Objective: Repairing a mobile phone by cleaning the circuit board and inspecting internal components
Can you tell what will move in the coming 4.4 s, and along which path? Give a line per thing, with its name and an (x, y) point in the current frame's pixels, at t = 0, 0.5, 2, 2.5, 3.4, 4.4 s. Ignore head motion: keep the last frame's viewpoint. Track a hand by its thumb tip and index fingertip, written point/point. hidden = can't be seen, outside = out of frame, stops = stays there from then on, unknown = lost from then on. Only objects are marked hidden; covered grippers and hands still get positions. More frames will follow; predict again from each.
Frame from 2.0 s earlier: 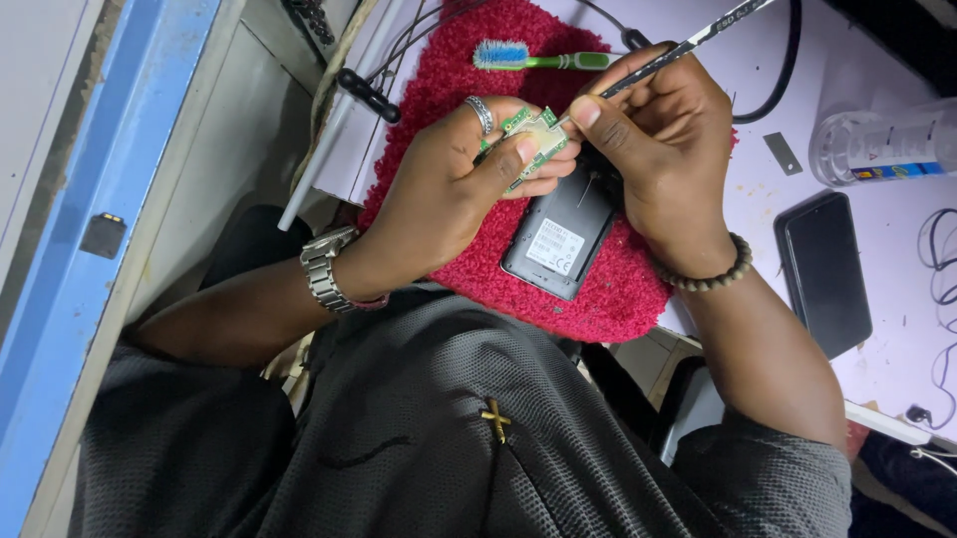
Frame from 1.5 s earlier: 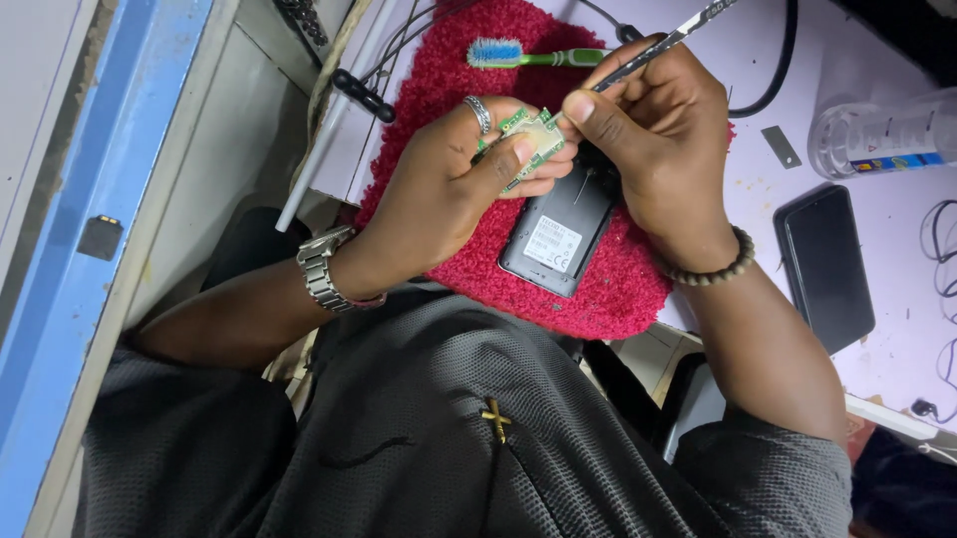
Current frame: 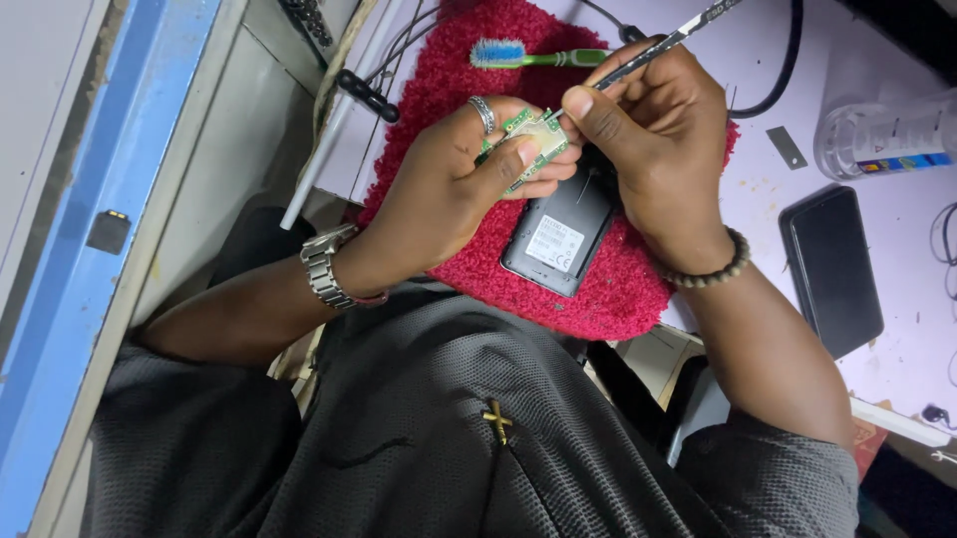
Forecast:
green circuit board: (529, 143) (524, 129) (517, 132) (516, 131) (517, 129) (519, 122)
thin black and silver metal scraping tool: (650, 54) (646, 61) (634, 79) (638, 78) (650, 80) (658, 61)
left hand: (532, 146)/(538, 114) (539, 151)/(542, 113) (535, 151)/(540, 107) (537, 151)/(542, 106) (534, 149)/(536, 104) (508, 121)/(531, 95)
right hand: (568, 90)/(591, 99) (562, 101)/(578, 92) (548, 105)/(567, 99) (551, 102)/(568, 99) (557, 100)/(575, 97) (571, 92)/(584, 94)

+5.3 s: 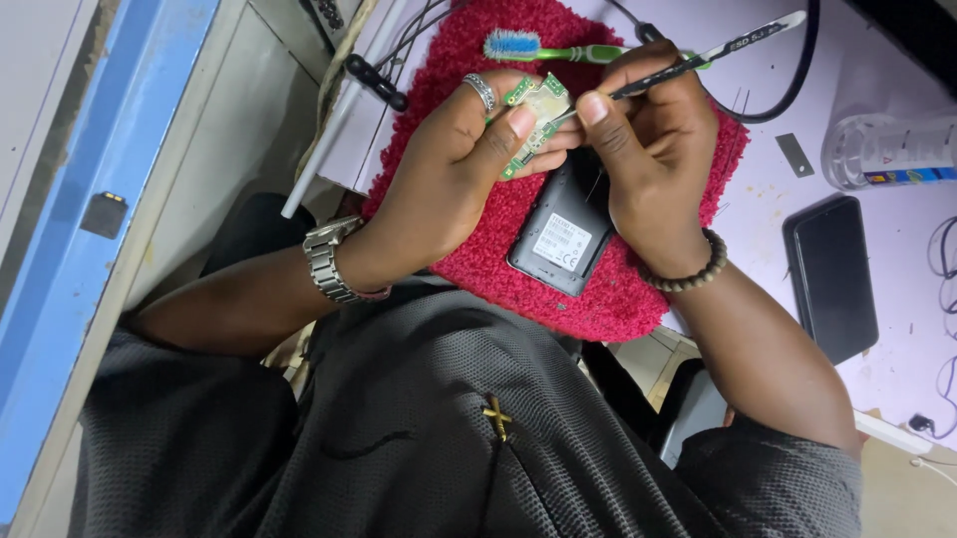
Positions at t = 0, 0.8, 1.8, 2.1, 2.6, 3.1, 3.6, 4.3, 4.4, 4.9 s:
thin black and silver metal scraping tool: (680, 69) (685, 63) (682, 56) (677, 59) (692, 58) (695, 54) (689, 55) (675, 60) (692, 55) (683, 57)
right hand: (588, 93)/(602, 92) (595, 89)/(609, 85) (592, 84)/(606, 83) (593, 88)/(607, 87) (601, 85)/(613, 80) (601, 81)/(617, 77) (598, 81)/(611, 83) stops

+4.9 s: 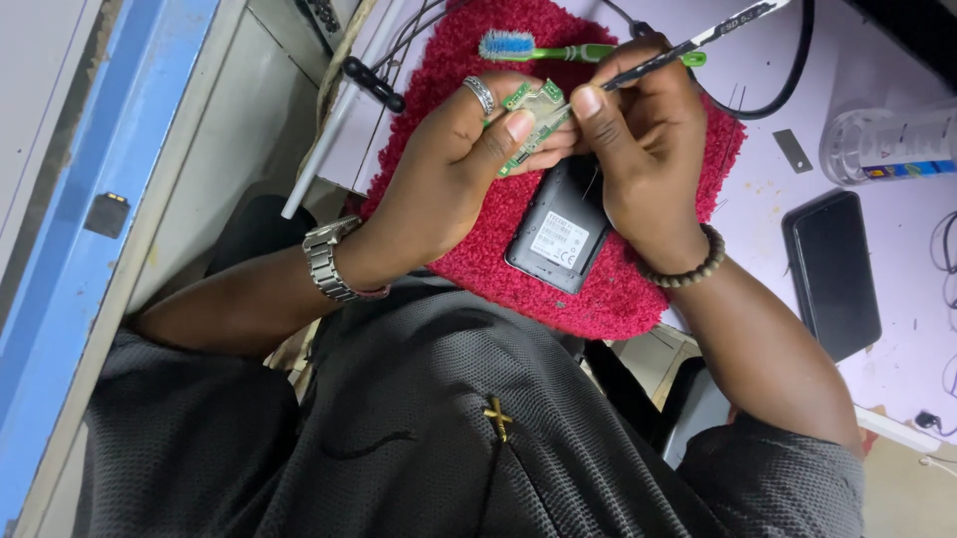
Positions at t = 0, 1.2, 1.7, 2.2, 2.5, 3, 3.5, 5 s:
green circuit board: (534, 120) (526, 98) (531, 102) (531, 103) (538, 109) (536, 98) (540, 101) (547, 105)
thin black and silver metal scraping tool: (673, 55) (701, 138) (684, 97) (824, 53) (704, 159) (842, 84) hidden (876, 115)
green toothbrush with blue bristles: (591, 52) (591, 52) (596, 49) (597, 99) (599, 135) (663, 84) (766, 2) (719, 78)
left hand: (526, 120)/(549, 92) (534, 137)/(547, 76) (543, 146)/(555, 78) (533, 150)/(552, 76) (533, 167)/(555, 83) (537, 147)/(555, 75) (543, 142)/(560, 69) (546, 146)/(568, 65)
right hand: (588, 86)/(604, 82) (666, 96)/(632, 50) (686, 79)/(647, 42) outside/(849, 36) (604, 108)/(669, 120) (710, 58)/(710, 79) outside (908, 10)/(817, 13)

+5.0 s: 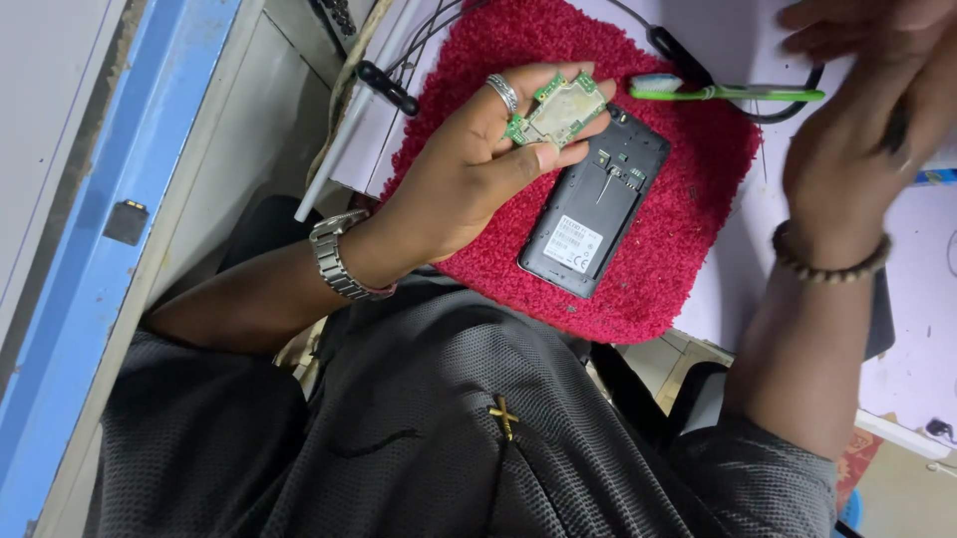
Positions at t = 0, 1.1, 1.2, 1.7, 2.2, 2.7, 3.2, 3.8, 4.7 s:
green circuit board: (561, 112) (550, 132) stops
thin black and silver metal scraping tool: (897, 127) (671, 129) stops
left hand: (559, 154)/(583, 71) (552, 153)/(567, 100) (551, 153)/(569, 102) (547, 148)/(561, 93) (547, 153)/(567, 97) (550, 153)/(571, 101) (549, 153)/(569, 102) stops
right hand: (935, 22)/(839, 20) (595, 138)/(626, 127) (595, 137)/(625, 129) (595, 132)/(634, 120) (594, 136)/(632, 121) (592, 138)/(628, 124) (592, 142)/(619, 131) (593, 139)/(620, 133) (590, 136)/(623, 125)

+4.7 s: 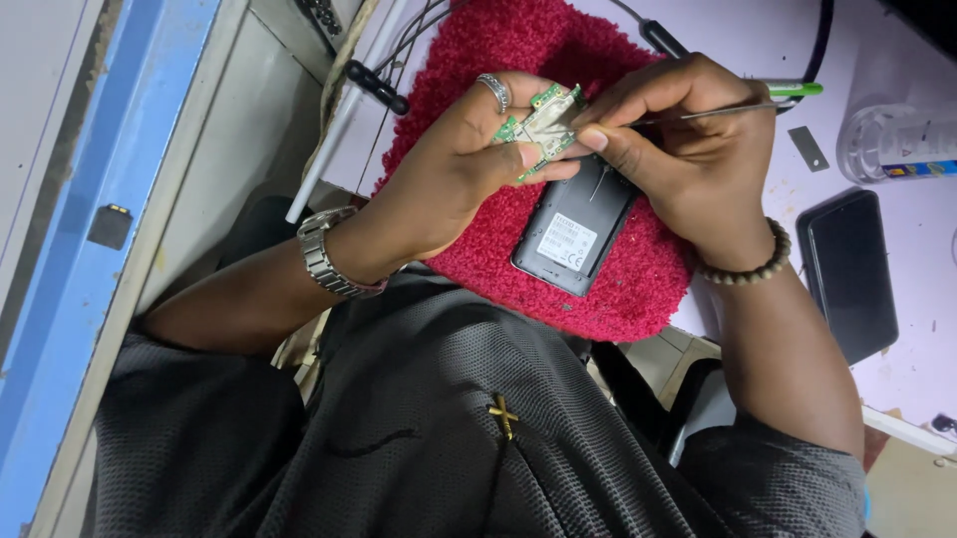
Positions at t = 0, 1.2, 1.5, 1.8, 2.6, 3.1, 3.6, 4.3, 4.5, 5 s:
green circuit board: (540, 127) (540, 127) (540, 127) (542, 127) (542, 130) (555, 126) (554, 117) (554, 105) (548, 99) (544, 100)
thin black and silver metal scraping tool: (668, 120) (669, 119) (669, 119) (667, 122) (668, 127) (728, 72) (760, 109) (680, 180) (672, 188) (701, 176)
green toothbrush with blue bristles: (763, 90) (763, 90) (763, 90) (763, 90) (763, 90) (763, 90) (734, 88) (615, 147) (607, 142) (615, 138)
left hand: (538, 149)/(556, 92) (540, 147)/(557, 93) (539, 148)/(555, 92) (541, 148)/(554, 93) (543, 151)/(560, 98) (541, 154)/(560, 110) (545, 146)/(558, 95) (483, 77)/(571, 69) (485, 88)/(563, 67) (494, 93)/(562, 72)
right hand: (583, 130)/(616, 118) (585, 132)/(614, 118) (582, 133)/(614, 122) (584, 135)/(613, 121) (589, 141)/(612, 131) (676, 68)/(713, 60) (726, 122)/(748, 66) (634, 173)/(620, 146) (633, 160)/(615, 144) (681, 157)/(636, 135)

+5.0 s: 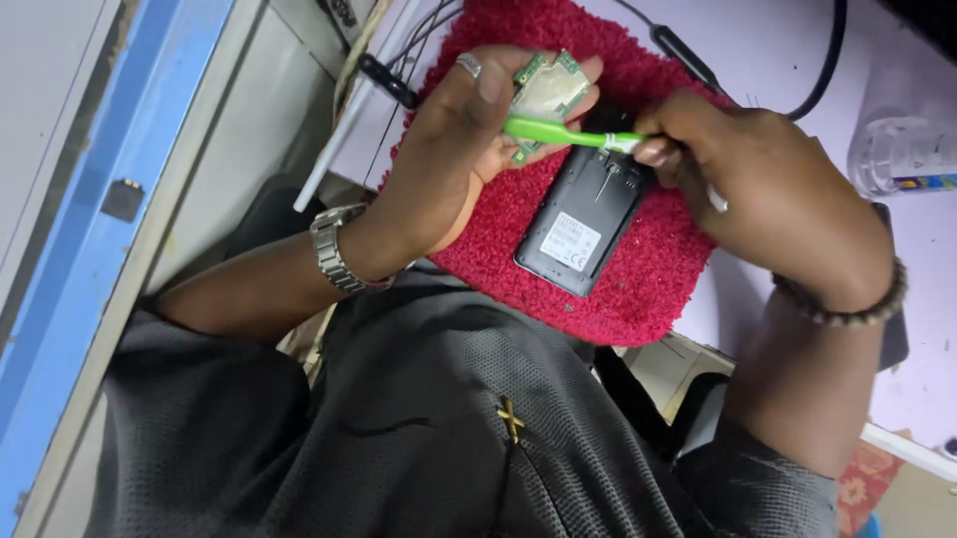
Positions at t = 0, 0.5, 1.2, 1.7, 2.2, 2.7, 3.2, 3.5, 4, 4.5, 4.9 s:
green circuit board: (547, 97) (567, 122) (538, 195) (529, 271) (527, 454) (512, 148) (485, 147) (487, 134) stops
thin black and silver metal scraping tool: (706, 182) (876, 129) (825, 130) (817, 112) (740, 160) (653, 215) (555, 276) (535, 271) (524, 271) (519, 263) (521, 256)
green toothbrush with blue bristles: (621, 142) (779, 163) (735, 183) (738, 158) (744, 148) stops
left hand: (498, 88)/(567, 72) (549, 139)/(585, 68) (553, 197)/(588, 122) (530, 316)/(622, 200) (517, 515)/(655, 488) (504, 90)/(546, 114) (441, 77)/(522, 115) (444, 64)/(511, 105) stops
right hand: (686, 163)/(641, 139) (807, 153)/(830, 195) (742, 164)/(757, 146) (739, 139)/(752, 109) (770, 64)/(769, 74) (911, 190)/(955, 121) (526, 261)/(500, 215) (516, 250)/(510, 230) (499, 249)/(502, 227) (497, 265)/(495, 226) (504, 253)/(499, 219)

